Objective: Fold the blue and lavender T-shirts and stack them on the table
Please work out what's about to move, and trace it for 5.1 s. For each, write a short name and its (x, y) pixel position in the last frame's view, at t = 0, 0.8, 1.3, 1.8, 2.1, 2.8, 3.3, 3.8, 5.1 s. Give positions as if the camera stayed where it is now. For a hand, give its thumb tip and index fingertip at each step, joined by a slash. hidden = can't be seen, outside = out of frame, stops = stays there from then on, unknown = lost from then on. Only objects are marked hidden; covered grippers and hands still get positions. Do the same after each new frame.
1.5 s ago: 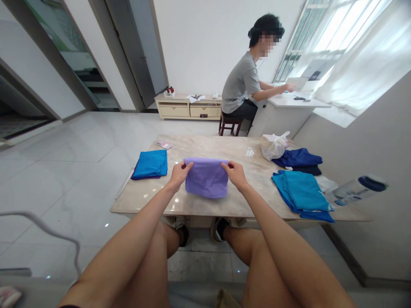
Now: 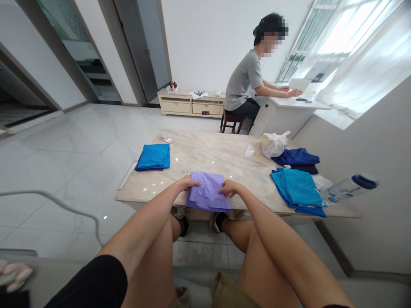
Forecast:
lavender T-shirt: (208, 191) (159, 142) (143, 156) (147, 152) (146, 153) (158, 160) stops
turquoise T-shirt with logos: (298, 187) (298, 187) (298, 187) (298, 187) (298, 187) (298, 187) (293, 182) (292, 173) (210, 179)
left hand: (204, 185)/(199, 181) (168, 153)/(168, 154) (205, 192)/(203, 190) (149, 164)/(141, 155) (144, 158)/(146, 155) (209, 187)/(209, 180) (246, 217)/(245, 211) (235, 202)/(235, 196) (205, 155)/(203, 160)
right hand: (217, 192)/(221, 190) (231, 170)/(229, 173) (237, 177)/(235, 180) (235, 178)/(236, 181) (225, 174)/(226, 179) (255, 183)/(253, 179) (296, 195)/(301, 193) (306, 168)/(300, 169) (227, 150)/(228, 156)

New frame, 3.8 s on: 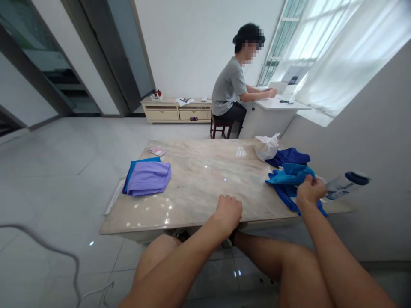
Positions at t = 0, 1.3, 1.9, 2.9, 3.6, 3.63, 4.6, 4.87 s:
turquoise T-shirt with logos: (291, 175) (210, 193) (209, 187) (219, 186) (213, 191) (214, 192) (213, 195) (206, 192)
left hand: (242, 217)/(240, 210) (203, 170)/(201, 175) (176, 166)/(173, 170) (202, 189)/(197, 189) (205, 170)/(204, 176) (205, 171)/(204, 177) (187, 172)/(184, 175) (184, 170)/(181, 169)
right hand: (307, 171)/(300, 173) (227, 162)/(228, 167) (248, 172)/(249, 171) (239, 166)/(236, 158) (228, 191)/(227, 190) (228, 189)/(227, 191) (251, 167)/(252, 173) (246, 170)/(248, 174)

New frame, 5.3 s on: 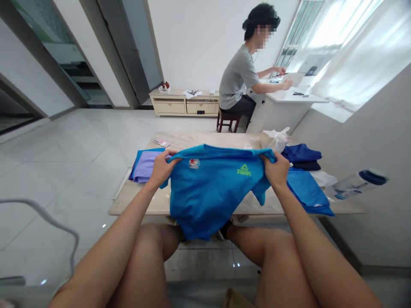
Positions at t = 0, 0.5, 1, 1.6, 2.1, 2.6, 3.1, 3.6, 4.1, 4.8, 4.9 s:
turquoise T-shirt with logos: (212, 186) (212, 198) (213, 191) (214, 189) (213, 189) (216, 189) (215, 188) (212, 188) (222, 191) (227, 195) (227, 195)
left hand: (183, 160)/(180, 158) (184, 190)/(177, 188) (171, 157)/(170, 146) (189, 194)/(185, 191) (201, 200)/(200, 191) (198, 201)/(200, 192) (199, 194)/(200, 192) (186, 181)/(183, 174) (191, 185)/(186, 185) (184, 181)/(179, 181) (184, 179)/(180, 181)
right hand: (259, 157)/(258, 158) (253, 178)/(256, 179) (257, 156)/(261, 146) (244, 184)/(246, 183) (256, 183)/(258, 179) (253, 178)/(257, 182) (260, 172)/(262, 167) (226, 188)/(223, 178) (240, 195)/(245, 194) (249, 191)/(250, 190) (249, 192)/(250, 191)

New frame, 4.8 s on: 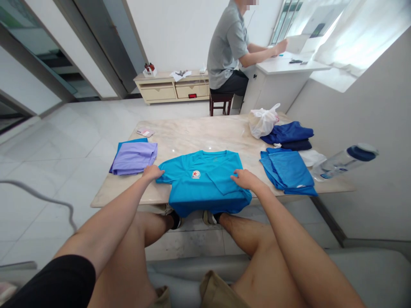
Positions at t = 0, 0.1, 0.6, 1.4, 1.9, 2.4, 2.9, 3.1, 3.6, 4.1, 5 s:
turquoise T-shirt with logos: (208, 181) (208, 181) (211, 182) (204, 185) (192, 189) (193, 191) (187, 167) (182, 142) (182, 171) (181, 170) (195, 180)
left hand: (165, 171)/(161, 171) (164, 169)/(162, 171) (192, 154)/(191, 150) (176, 200)/(186, 179) (167, 183)/(166, 184) (175, 184)/(168, 185) (160, 130)/(156, 131) (147, 94)/(143, 97) (141, 167)/(145, 164) (210, 185)/(207, 180) (216, 185)/(216, 185)
right hand: (231, 177)/(233, 175) (231, 177)/(233, 176) (237, 177)/(234, 176) (230, 178)/(223, 174) (220, 181)/(223, 181) (213, 182)/(220, 183) (212, 126)/(216, 128) (212, 88)/(216, 92) (225, 164)/(224, 165) (234, 172)/(233, 172) (221, 159)/(221, 161)

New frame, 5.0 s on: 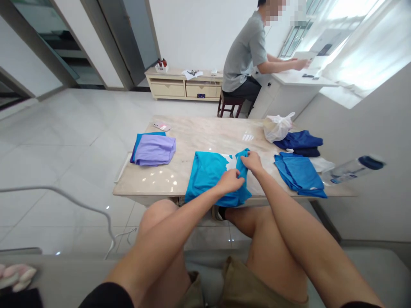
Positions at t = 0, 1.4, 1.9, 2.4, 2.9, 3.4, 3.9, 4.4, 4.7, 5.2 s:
turquoise T-shirt with logos: (215, 175) (208, 150) (213, 174) (211, 176) (213, 177) (182, 162) (154, 148) stops
royal and light blue T-shirt: (299, 174) (299, 174) (299, 174) (299, 174) (299, 174) (299, 174) (299, 174) (299, 174) (305, 168) (299, 168)
left hand: (241, 180)/(242, 180) (190, 143)/(188, 145) (190, 158)/(186, 158) unknown
right hand: (242, 158)/(242, 159) (227, 144)/(230, 147) (231, 157)/(231, 157) (223, 177)/(225, 170) (221, 168)/(226, 171) (222, 140)/(220, 142) (222, 144)/(220, 147) (259, 156)/(256, 157) (295, 181)/(296, 180) (303, 181)/(305, 182)

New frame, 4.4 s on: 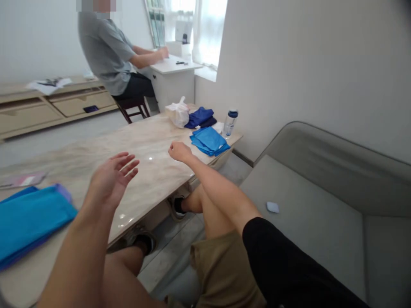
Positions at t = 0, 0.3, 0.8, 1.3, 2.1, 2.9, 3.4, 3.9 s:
royal and light blue T-shirt: (209, 140) (212, 139) (211, 140) (194, 136) (146, 174) (111, 209) (117, 206) (108, 209)
left hand: (136, 157)/(134, 155) (182, 146)/(182, 145) (192, 150)/(195, 150) (140, 163)/(139, 152) (89, 180)/(97, 183) (119, 180)/(112, 196) (122, 179)/(120, 187) (110, 176)/(114, 181)
right hand: (176, 149)/(176, 150) (214, 151)/(215, 149) (219, 148)/(221, 147) (179, 130)/(180, 130) (151, 136)/(159, 138) (117, 184)/(122, 176) (126, 178)/(145, 178) (127, 185)/(147, 180)

